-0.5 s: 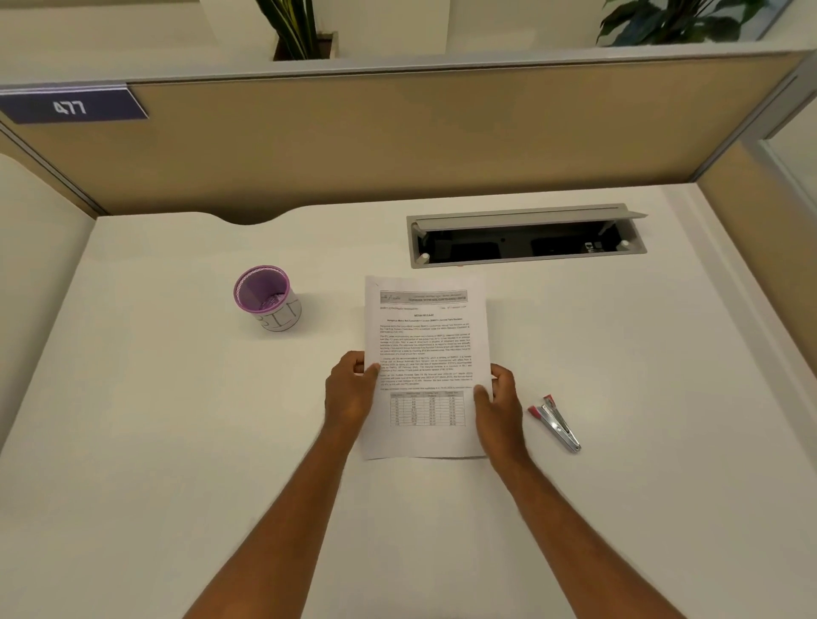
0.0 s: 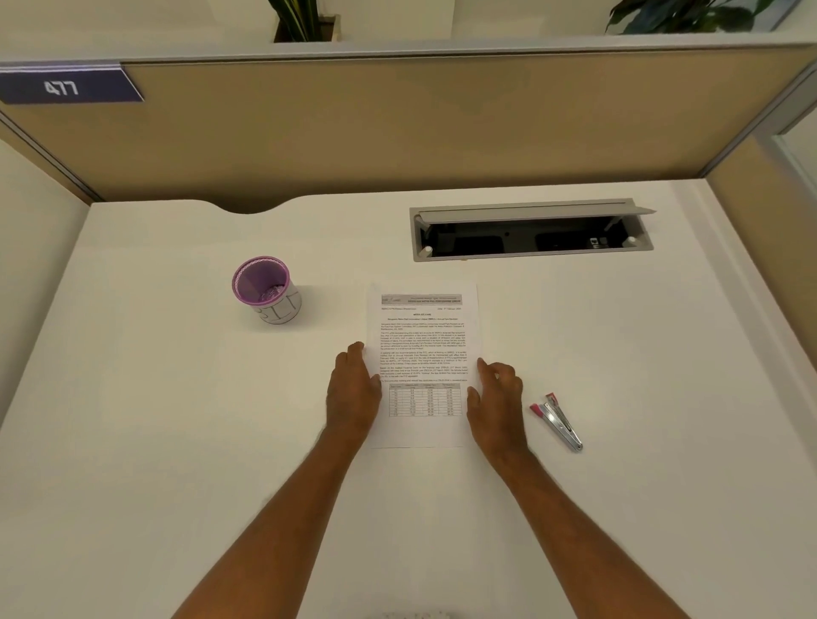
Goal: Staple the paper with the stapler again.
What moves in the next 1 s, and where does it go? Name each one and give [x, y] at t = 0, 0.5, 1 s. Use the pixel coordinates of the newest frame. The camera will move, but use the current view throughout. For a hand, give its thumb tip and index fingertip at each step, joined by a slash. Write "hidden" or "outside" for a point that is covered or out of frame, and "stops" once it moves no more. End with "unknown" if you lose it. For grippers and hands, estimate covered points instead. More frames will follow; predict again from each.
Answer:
left hand: [376, 378]/[362, 348] [376, 379]/[370, 355] [392, 381]/[381, 345]
right hand: [477, 393]/[484, 363] [475, 391]/[483, 364] [472, 377]/[488, 346]

